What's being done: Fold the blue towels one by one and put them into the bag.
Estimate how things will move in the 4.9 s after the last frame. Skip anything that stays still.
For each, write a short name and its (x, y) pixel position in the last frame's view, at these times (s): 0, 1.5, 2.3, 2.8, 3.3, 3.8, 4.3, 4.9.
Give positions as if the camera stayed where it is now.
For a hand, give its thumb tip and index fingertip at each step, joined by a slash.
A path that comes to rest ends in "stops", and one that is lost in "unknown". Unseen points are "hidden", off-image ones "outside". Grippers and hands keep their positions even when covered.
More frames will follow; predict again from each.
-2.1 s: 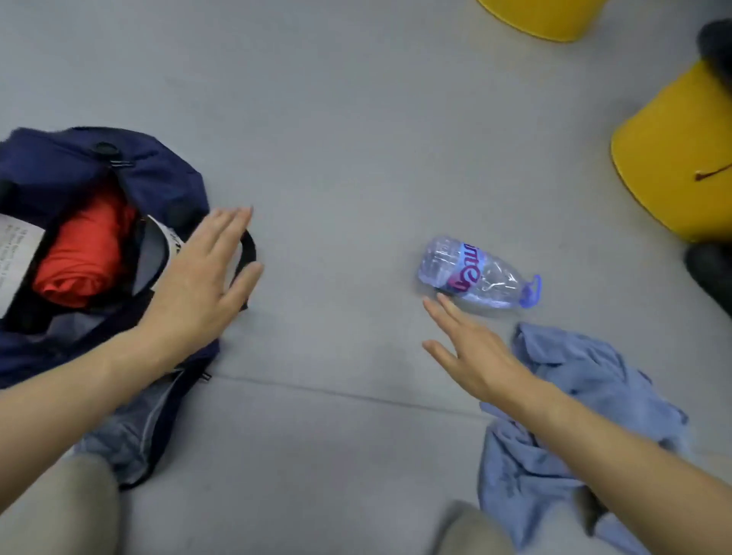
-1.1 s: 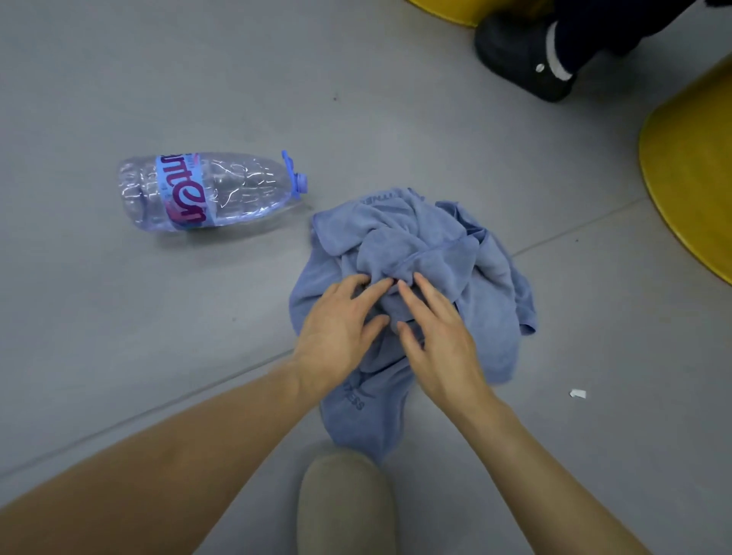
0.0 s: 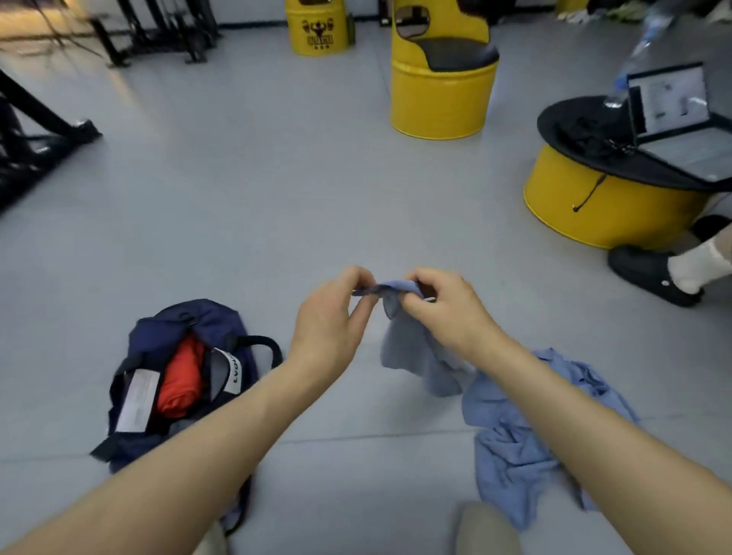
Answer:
blue towel: (416, 338) (278, 342) (294, 275) (335, 389) (337, 413) (335, 402) (332, 373) (337, 362)
left hand: (371, 292)/(372, 289) (183, 262)/(199, 246) (193, 310)/(223, 292) (263, 516)/(290, 492) (270, 530)/(282, 519) (265, 446)/(302, 423) (282, 353)/(294, 343) (302, 348)/(303, 326)
right hand: (408, 295)/(401, 301) (390, 267)/(361, 255) (402, 284)/(393, 277) (401, 484)/(396, 490) (413, 533)/(413, 549) (414, 447)/(385, 425) (383, 353)/(376, 344) (363, 336)/(366, 315)

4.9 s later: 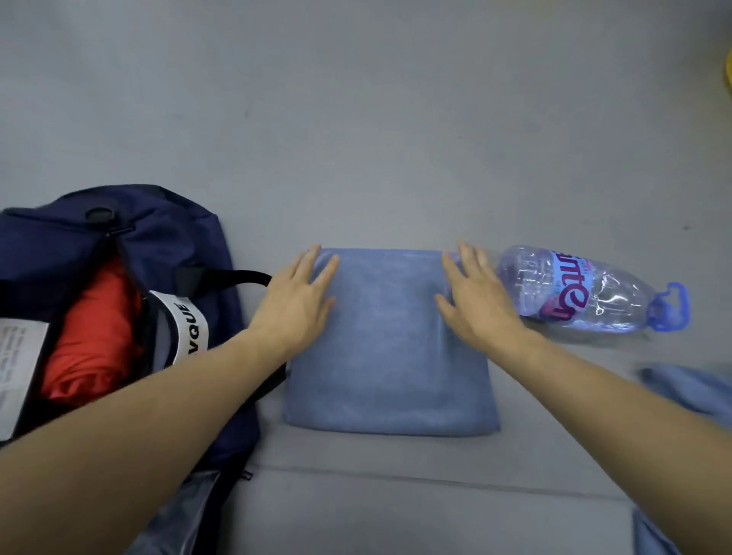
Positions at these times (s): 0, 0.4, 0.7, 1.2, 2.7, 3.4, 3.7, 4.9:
blue towel: (389, 341) (385, 361) (399, 421) (397, 414) (400, 453) (404, 405) (400, 410) (388, 417)
left hand: (324, 300)/(327, 261) (362, 440)/(355, 389) (344, 517)/(344, 439) (328, 541)/(339, 474) (279, 514)/(273, 511) (348, 440)/(363, 406) (375, 436)/(363, 379) (355, 516)/(366, 499)
right hand: (438, 294)/(447, 254) (458, 437)/(465, 385) outside/(491, 493) (477, 554)/(461, 496) (519, 546)/(510, 540) (470, 424)/(456, 387) (443, 499)/(444, 440) (417, 531)/(423, 507)

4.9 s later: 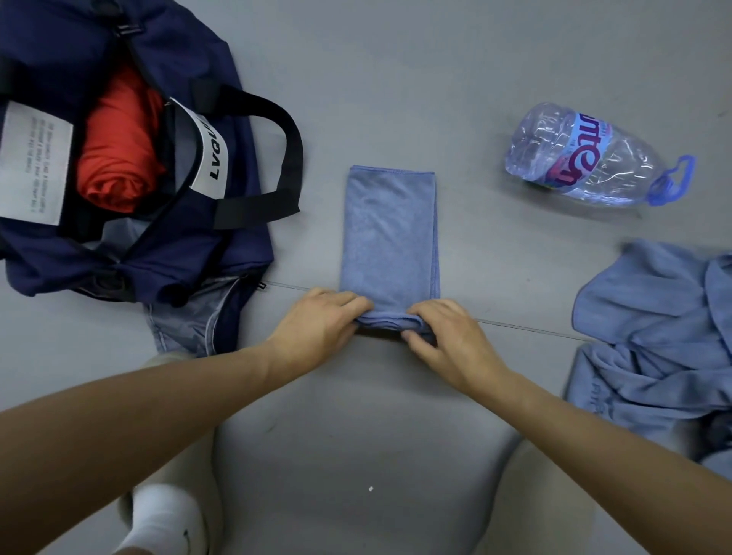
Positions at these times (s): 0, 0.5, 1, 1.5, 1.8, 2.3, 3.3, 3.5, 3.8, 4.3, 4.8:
blue towel: (390, 252) (384, 273) (385, 266) (384, 265) (381, 275) (381, 278) (382, 280) (385, 283) (379, 284) (369, 289) (363, 288)
left hand: (354, 321)/(364, 313) (357, 302)/(354, 300) (351, 300)/(367, 282) (351, 326)/(364, 292) (354, 317)/(355, 313) (360, 290)/(360, 276) (346, 305)/(368, 269) (345, 289)/(362, 249) (348, 269)/(356, 239) (338, 261)/(330, 230) (361, 285)/(364, 242)
right hand: (403, 335)/(410, 322) (420, 321)/(405, 301) (392, 355)/(388, 297) (401, 333)/(400, 289) (401, 328)/(400, 301) (409, 310)/(402, 273) (416, 321)/(409, 285) (409, 310)/(404, 280) (409, 297)/(393, 259) (379, 317)/(370, 272) (375, 291)/(367, 240)

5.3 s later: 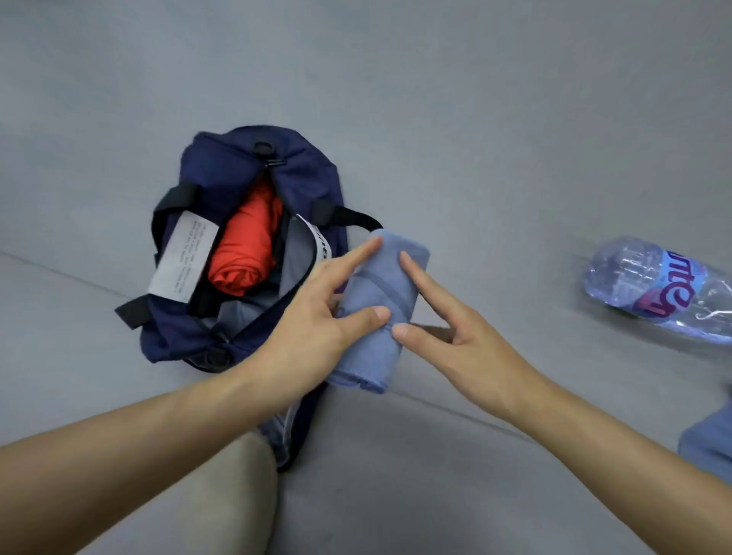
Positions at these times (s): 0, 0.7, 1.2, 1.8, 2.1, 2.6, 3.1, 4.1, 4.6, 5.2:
blue towel: (380, 310) (216, 251) (265, 232) (307, 221) (314, 226) (307, 229) (300, 235) stops
navy duffel bag: (244, 252) (267, 260) (277, 267) (285, 267) (292, 272) (281, 275) (273, 257) stops
left hand: (390, 310)/(382, 238) (220, 254)/(209, 213) (268, 233)/(259, 194) (308, 228)/(299, 197) (319, 236)/(306, 203) (303, 269)/(300, 227) (302, 261)/(295, 223) (701, 420)/outside unknown
right hand: (394, 327)/(402, 249) (277, 277)/(273, 251) (286, 267)/(306, 223) (279, 242)/(307, 186) (303, 244)/(334, 191) (314, 268)/(335, 216) (410, 370)/(407, 298) outside unknown

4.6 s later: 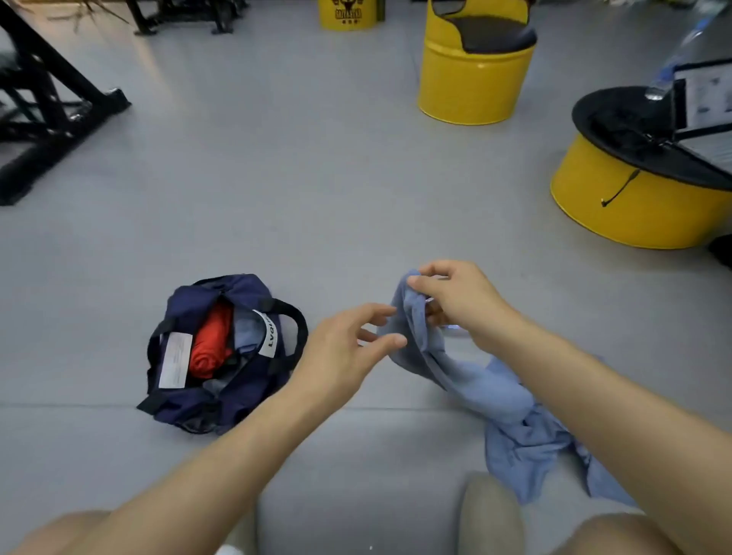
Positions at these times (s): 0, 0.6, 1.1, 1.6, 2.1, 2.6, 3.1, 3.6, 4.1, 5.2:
blue towel: (446, 360) (285, 338) (300, 347) (318, 358) (346, 328) (331, 181) (342, 311) (355, 373) (358, 386) (355, 333)
left hand: (403, 337)/(397, 312) (286, 289)/(306, 282) (223, 263)/(242, 255) (218, 276)/(222, 280) (249, 260)/(261, 254) (208, 100)/(218, 96) (279, 341)/(286, 343) (290, 486)/(298, 481) (291, 498)/(286, 500) (303, 292)/(311, 292)
right hand: (410, 280)/(410, 289) (329, 279)/(336, 290) (369, 311)/(356, 316) (414, 292)/(400, 286) (414, 248)/(405, 240) (428, 101)/(420, 95) (411, 345)/(404, 341) (403, 467)/(400, 477) (408, 492)/(407, 504) (410, 299)/(391, 296)

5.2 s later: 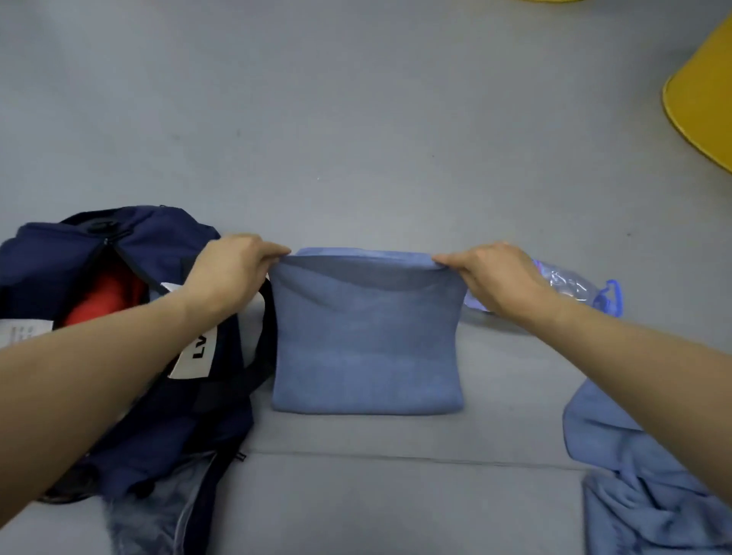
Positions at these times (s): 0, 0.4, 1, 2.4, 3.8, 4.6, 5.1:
blue towel: (367, 332) (367, 324) (373, 364) (370, 360) (374, 371) (377, 410) (381, 359)
left hand: (272, 249)/(288, 249) (289, 241)/(293, 223) (321, 474)/(334, 417) (284, 445)/(299, 434) (345, 414)/(336, 373) (317, 543)/(343, 504) (338, 475)/(350, 440)
right hand: (473, 273)/(435, 264) (441, 245)/(436, 236) (449, 498)/(438, 440) (456, 453)/(438, 425) (423, 386)/(419, 353) (395, 538)/(378, 490) (409, 450)/(403, 439)

